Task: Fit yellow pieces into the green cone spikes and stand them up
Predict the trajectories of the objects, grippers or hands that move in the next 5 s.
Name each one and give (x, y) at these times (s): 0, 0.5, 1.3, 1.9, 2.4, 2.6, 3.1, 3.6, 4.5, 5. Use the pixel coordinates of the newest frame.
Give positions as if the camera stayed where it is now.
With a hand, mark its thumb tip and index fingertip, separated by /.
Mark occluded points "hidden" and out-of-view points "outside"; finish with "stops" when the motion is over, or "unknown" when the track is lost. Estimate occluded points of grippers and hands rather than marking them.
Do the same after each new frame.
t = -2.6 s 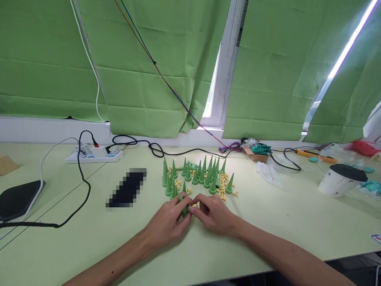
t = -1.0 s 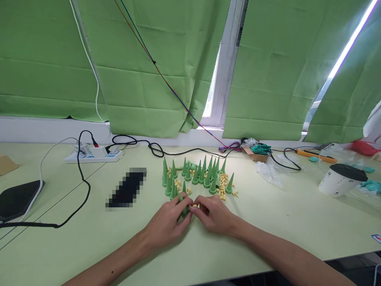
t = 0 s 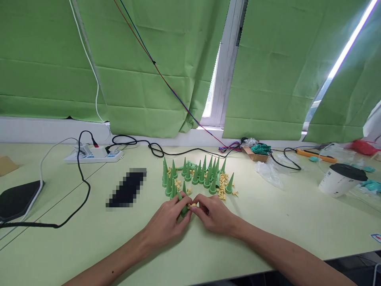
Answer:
right hand: (193, 208)/(194, 210) (193, 207)/(201, 217) (193, 209)/(193, 209) (194, 209)/(198, 212) (194, 208)/(201, 215) (194, 208)/(202, 215) (193, 208)/(191, 207) (194, 207)/(196, 211) (194, 207)/(202, 217) (194, 207)/(202, 217)

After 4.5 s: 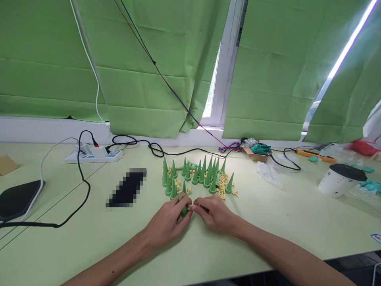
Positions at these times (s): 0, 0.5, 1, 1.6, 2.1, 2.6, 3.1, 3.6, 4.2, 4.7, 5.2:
green cone spike: (182, 205) (182, 205) (182, 205) (187, 201) (186, 199) (187, 198) (189, 205) (189, 208) (188, 200) (189, 199) (187, 196)
small yellow piece: (190, 207) hidden hidden (194, 199) (197, 204) (198, 202) (196, 200) (194, 201) (193, 202) (193, 200) (191, 194)
left hand: (189, 209)/(192, 211) (190, 210)/(191, 212) (190, 210)/(190, 213) (192, 208)/(194, 198) (191, 205)/(193, 196) (189, 201)/(193, 196) (186, 201)/(193, 200) (187, 205)/(198, 195) (192, 213)/(191, 218) (193, 215)/(192, 219) (192, 214)/(194, 212)
right hand: (193, 207)/(201, 216) (193, 207)/(202, 216) (193, 207)/(203, 216) (191, 209)/(191, 201) (195, 207)/(194, 207) (194, 205)/(195, 206) (194, 202)/(194, 202) (196, 205)/(192, 200) (199, 198)/(196, 198) stops

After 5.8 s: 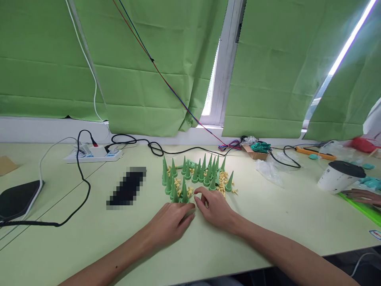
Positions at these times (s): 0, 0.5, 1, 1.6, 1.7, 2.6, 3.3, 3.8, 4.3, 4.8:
green cone spike: (185, 195) (182, 183) stops
green cone spike: hidden hidden hidden hidden hidden hidden (187, 166) (200, 185) (199, 202) (195, 209)
green cone spike: hidden hidden hidden hidden hidden hidden (195, 177) (203, 182) (198, 193) (187, 196)
left hand: (192, 213)/(194, 217) (191, 209)/(194, 209) (190, 210)/(189, 217) (189, 206)/(192, 207) (189, 205)/(192, 205) (184, 201)/(189, 195) (185, 194)/(180, 202) (184, 193)/(170, 201) (181, 191)/(171, 202) (193, 203)/(187, 199)
right hand: (198, 198)/(193, 196) (196, 201)/(192, 199) (196, 204)/(193, 208) (186, 159)/(184, 149) (183, 161)/(180, 150) (189, 163)/(184, 166) (190, 152)/(184, 155) (210, 167)/(201, 171) (200, 180)/(196, 185) (188, 185)/(188, 191)

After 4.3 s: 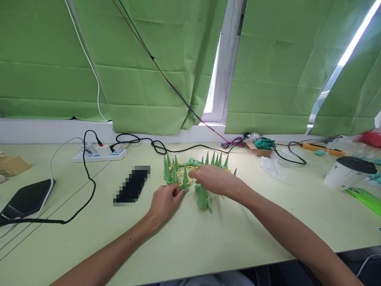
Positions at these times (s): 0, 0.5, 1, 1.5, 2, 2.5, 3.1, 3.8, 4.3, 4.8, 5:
green cone spike: (202, 199) (198, 206) (189, 197) (191, 203) (193, 196) (193, 196) (192, 195) (191, 195) (191, 195) stops
green cone spike: (200, 191) (190, 195) (197, 193) (194, 183) stops
green cone spike: (208, 204) (206, 203) (202, 187) stops
small yellow piece: hidden hidden hidden hidden hidden hidden (218, 192) hidden hidden (201, 207) (200, 208)
left hand: (184, 189)/(175, 199) (196, 200)/(190, 196) (193, 198)/(189, 205) (197, 202)/(187, 211) (197, 201)/(191, 208) (196, 202)/(194, 205) (196, 201)/(186, 207) stops
right hand: (203, 178)/(199, 183) (191, 183)/(191, 188) (186, 187)/(190, 176) (204, 197)/(209, 202) (202, 200)/(200, 200) (219, 187)/(219, 190) (222, 191)/(224, 192) (222, 197)/(225, 198) (219, 196)/(222, 201) (202, 202)/(205, 204) (201, 204)/(204, 206)

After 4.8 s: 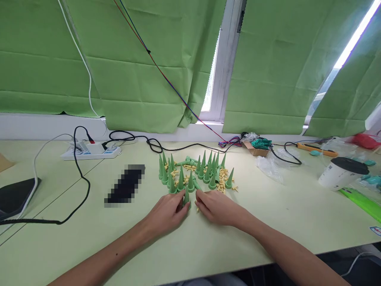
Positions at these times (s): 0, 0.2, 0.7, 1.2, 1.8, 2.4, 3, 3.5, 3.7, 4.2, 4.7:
small yellow piece: (197, 208) (196, 209) (192, 205) (192, 205) (192, 203) (193, 201) stops
left hand: (189, 203)/(182, 209) (189, 203)/(183, 209) (188, 206)/(184, 211) (187, 207)/(184, 212) (188, 204)/(183, 211) (188, 202)/(188, 206) (191, 199)/(190, 202) (190, 197)/(190, 199) stops
right hand: (198, 203)/(201, 205) (197, 205)/(200, 207) (195, 208)/(197, 211) (192, 208)/(193, 211) (194, 203)/(190, 207) (195, 201)/(193, 205) (197, 201)/(195, 206) stops

